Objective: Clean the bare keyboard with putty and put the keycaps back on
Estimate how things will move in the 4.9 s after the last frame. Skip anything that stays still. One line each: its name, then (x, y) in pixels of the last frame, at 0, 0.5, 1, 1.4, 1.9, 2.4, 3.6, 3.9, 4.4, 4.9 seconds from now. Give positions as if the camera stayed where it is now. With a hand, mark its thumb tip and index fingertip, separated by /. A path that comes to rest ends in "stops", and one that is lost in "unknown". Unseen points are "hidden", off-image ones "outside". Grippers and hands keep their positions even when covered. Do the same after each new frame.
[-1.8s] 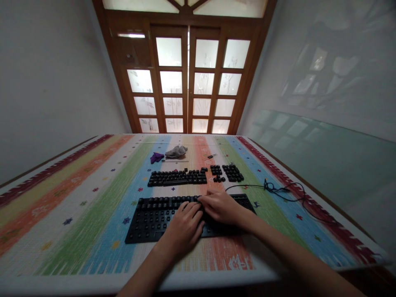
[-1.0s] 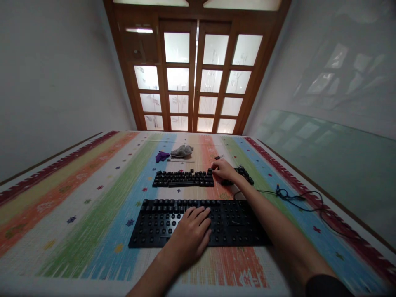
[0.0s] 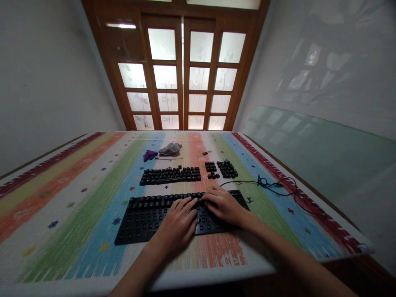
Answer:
black keycap: (145, 171) (145, 171) (145, 171) (145, 171) (146, 170) (148, 170) (121, 221) (125, 218) (125, 216) (126, 213)
left hand: (196, 220)/(199, 215) (197, 221)/(202, 216) (199, 221)/(203, 214) (168, 191)/(171, 187) (151, 169)/(150, 164) (152, 169)/(150, 166) (122, 223)/(124, 218) (127, 220)/(129, 216) (126, 217)/(128, 213) (125, 214)/(129, 210)
right hand: (205, 202)/(202, 204) (207, 203)/(203, 206) (205, 206)/(203, 209) (204, 201)/(202, 205) (204, 203)/(199, 204) (204, 204)/(198, 204) (168, 215)/(168, 219) (152, 213)/(149, 213) (131, 218)/(133, 215) (130, 216)/(132, 213)

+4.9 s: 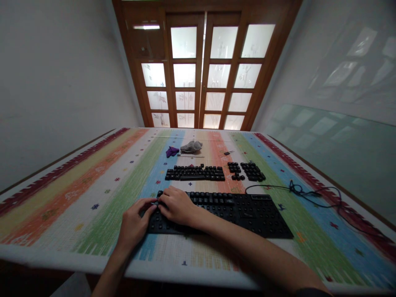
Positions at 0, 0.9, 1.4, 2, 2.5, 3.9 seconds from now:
black keycap: hidden (171, 168) (174, 168) (174, 167) (169, 172) (161, 203)
right hand: (158, 207)/(160, 204) (155, 218)/(158, 215) (175, 170)/(174, 171) (176, 166)/(174, 166) (170, 174)/(169, 171) (163, 206)/(166, 209)

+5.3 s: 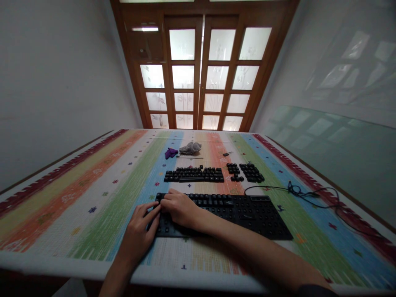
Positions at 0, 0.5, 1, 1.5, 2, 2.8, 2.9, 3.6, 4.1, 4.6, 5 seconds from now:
black keycap: (177, 169) (177, 169) (177, 169) (177, 169) (178, 169) (175, 171) (173, 178) (167, 203) stops
right hand: (164, 207)/(161, 211) (163, 215)/(165, 215) (161, 221)/(164, 221) (175, 185)/(175, 187) (179, 168)/(178, 169) (176, 174)/(175, 172) (175, 183)/(173, 181) (169, 210)/(171, 211) (167, 211)/(171, 213) (167, 216)/(170, 214) (165, 213)/(167, 210)

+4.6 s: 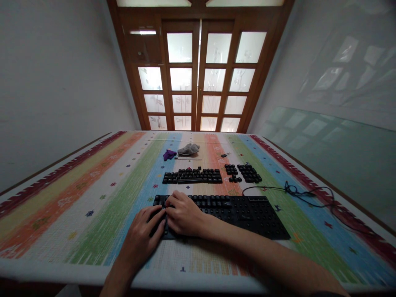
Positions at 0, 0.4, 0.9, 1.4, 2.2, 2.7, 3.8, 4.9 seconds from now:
black keycap: (180, 170) (180, 170) (180, 170) (180, 170) (180, 170) (178, 168) (172, 208) hidden
left hand: (163, 221)/(167, 211) (162, 221)/(167, 211) (163, 221)/(168, 211) (163, 222)/(169, 210) (163, 222)/(169, 211) (163, 221)/(169, 210) (168, 218)/(173, 209) (171, 223)/(176, 211)
right hand: (165, 219)/(169, 216) (163, 215)/(166, 212) (167, 216)/(168, 212) (171, 214)/(169, 213) (181, 170)/(180, 171) (179, 168)/(178, 167) (173, 210)/(174, 212) (177, 198)/(175, 197)

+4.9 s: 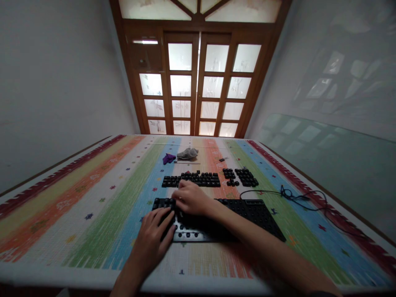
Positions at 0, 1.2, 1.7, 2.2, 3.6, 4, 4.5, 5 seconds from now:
black keycap: (183, 174) (181, 177) (175, 211) (175, 212) hidden hidden hidden hidden
right hand: (176, 201)/(174, 200) (182, 180)/(179, 178) (179, 215)/(176, 214) (177, 215)/(179, 218) (193, 189)/(190, 190) (191, 174)/(189, 174) (187, 173)/(185, 175) (185, 171)/(182, 171)

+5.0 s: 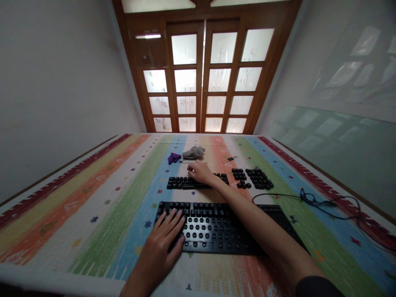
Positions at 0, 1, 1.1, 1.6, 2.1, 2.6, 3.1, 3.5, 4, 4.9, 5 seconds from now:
black keycap: (189, 172) (188, 218) stops
left hand: (180, 236)/(188, 218) (184, 225)/(189, 213) (185, 223)/(190, 213) stops
right hand: (191, 171)/(188, 171) (190, 220)/(187, 219) (191, 221)/(187, 220) (192, 221)/(190, 222) (192, 219)/(188, 220) (191, 220)/(188, 219) (192, 221)/(192, 226) (193, 222)/(190, 224) (191, 220)/(189, 222) stops

